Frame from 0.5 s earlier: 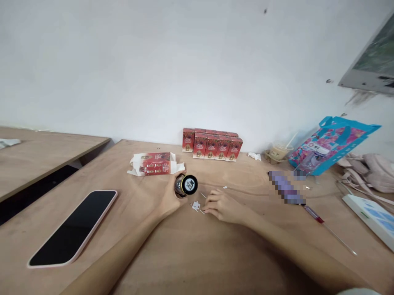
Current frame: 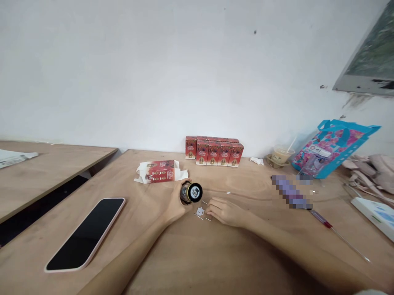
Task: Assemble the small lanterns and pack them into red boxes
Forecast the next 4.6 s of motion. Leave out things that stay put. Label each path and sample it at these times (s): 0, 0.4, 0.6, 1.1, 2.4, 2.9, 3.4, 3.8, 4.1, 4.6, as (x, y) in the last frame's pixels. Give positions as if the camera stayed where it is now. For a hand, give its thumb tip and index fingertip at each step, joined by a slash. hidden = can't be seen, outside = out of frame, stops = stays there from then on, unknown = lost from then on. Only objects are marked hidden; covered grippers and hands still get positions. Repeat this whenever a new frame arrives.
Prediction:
white battery cover: (200, 211) (200, 211) (200, 211) (200, 211) (201, 187) (199, 183) (193, 187) (193, 185) (194, 187) (188, 191)
left hand: (189, 206)/(191, 182) (191, 207)/(192, 182) (192, 207)/(193, 183) (190, 206)/(191, 182) (197, 197)/(181, 186) (196, 199)/(185, 180) (198, 198)/(185, 183) (194, 199)/(184, 186) (194, 198)/(187, 184) (193, 199)/(185, 187)
right hand: (209, 212)/(209, 216) (202, 197)/(197, 198) (200, 196)/(197, 197) (201, 207)/(191, 193) (200, 185)/(198, 187) (199, 183)/(200, 182) (197, 190)/(194, 189) (199, 188)/(195, 189) (200, 187)/(198, 188) (197, 198)/(187, 198)

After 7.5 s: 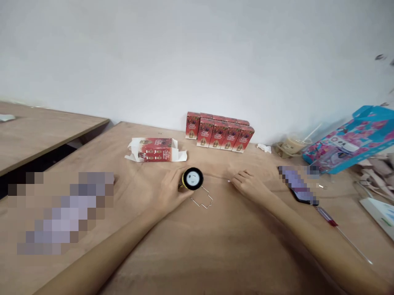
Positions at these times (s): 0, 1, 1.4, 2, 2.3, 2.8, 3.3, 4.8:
white battery cover: (193, 178) (191, 183) (193, 186) (194, 186) (195, 186) (196, 186) (195, 183) (200, 178)
tiny white plastic piece: (229, 181) (229, 181) (229, 181) (229, 181) (229, 181) (225, 178) (215, 178) hidden
left hand: (193, 185)/(191, 170) (183, 188)/(192, 180) (185, 192)/(191, 183) (187, 190)/(193, 182) (187, 191)/(194, 181) (187, 191)/(195, 182) (187, 189)/(193, 179) (189, 184)/(191, 171)
right hand: (232, 181)/(232, 184) (227, 179)/(227, 181) (227, 181)/(227, 184) (230, 181)/(228, 185) (232, 182)/(227, 181) (230, 181)/(224, 184) (217, 176)/(213, 179) (206, 179)/(196, 173)

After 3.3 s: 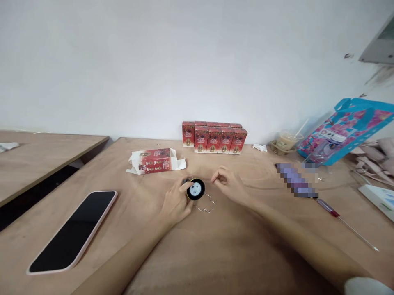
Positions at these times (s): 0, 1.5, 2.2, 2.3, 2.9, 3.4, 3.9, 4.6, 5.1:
small black and gold lantern: (194, 188) (194, 184) (193, 183) (192, 181) (193, 181) (193, 181) (185, 178) (178, 176) (177, 175)
white battery cover: (196, 189) (199, 183) (197, 182) (195, 181) (195, 180) (196, 180) (188, 173) hidden hidden
left hand: (189, 195)/(194, 185) (191, 190)/(191, 178) (192, 192)/(189, 176) (192, 190)/(187, 175) (192, 191)/(189, 175) (192, 191)/(189, 175) (190, 186)/(180, 173) (174, 172)/(166, 169) (174, 172)/(166, 170)
right hand: (216, 180)/(213, 183) (205, 184)/(195, 179) (206, 187)/(202, 177) (204, 190)/(202, 178) (200, 194)/(199, 178) (200, 193)/(198, 177) (204, 196)/(201, 179) (210, 210)/(216, 215) (210, 214)/(214, 218)

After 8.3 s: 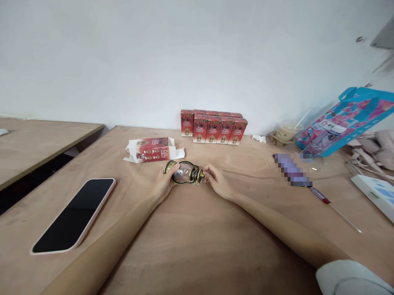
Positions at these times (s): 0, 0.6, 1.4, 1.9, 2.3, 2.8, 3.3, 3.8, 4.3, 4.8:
left hand: (180, 163)/(182, 166) (181, 164)/(182, 166) (179, 165)/(178, 161) (176, 162)/(179, 161) (178, 162)/(180, 162) (174, 161)/(178, 162) stops

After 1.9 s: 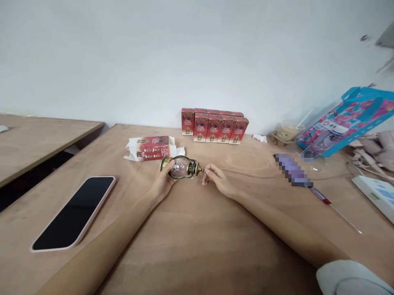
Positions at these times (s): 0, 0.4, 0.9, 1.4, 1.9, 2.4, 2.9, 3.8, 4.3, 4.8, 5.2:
small black and gold lantern: (182, 168) (182, 168) (180, 168) (180, 166) (181, 165) (181, 164) (180, 166) (190, 167) (239, 157) stops
red carton with white flaps: (153, 147) (153, 147) (153, 147) (153, 147) (153, 147) (153, 147) (153, 147) (153, 147) (153, 147) (163, 151) (189, 163)
left hand: (176, 161)/(179, 160) (178, 162)/(181, 161) (174, 160)/(178, 161) (173, 159)/(177, 160) (172, 160)/(177, 160) (172, 160)/(177, 160) (171, 160)/(176, 160) (187, 170)/(185, 163) (182, 169)/(177, 154) (168, 158)/(160, 148) (194, 172)/(191, 170)
right hand: (205, 170)/(207, 174) (207, 166)/(210, 172) (203, 169)/(204, 173) (205, 171)/(202, 168) (202, 173)/(202, 169) (204, 171)/(205, 170) (203, 172)/(205, 172) (199, 173)/(201, 161) (237, 155)/(241, 152) (228, 182)/(228, 173) (197, 183)/(192, 166)

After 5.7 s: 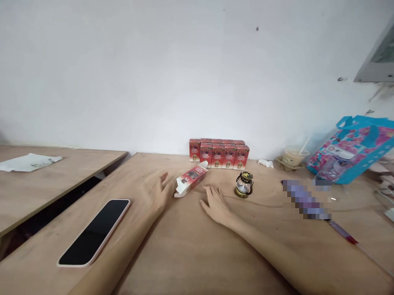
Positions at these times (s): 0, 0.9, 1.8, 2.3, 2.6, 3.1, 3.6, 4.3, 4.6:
red carton with white flaps: (191, 179) (197, 185) (199, 181) (191, 181) (185, 187) (183, 189) (182, 189) (185, 190) (185, 190)
right hand: (202, 200)/(201, 187) (207, 201)/(199, 186) (212, 195)/(214, 191) (206, 195)/(203, 186) (207, 202)/(196, 194) (206, 194)/(203, 191) (199, 203)/(198, 198) (201, 200)/(203, 194) (200, 200)/(204, 195)

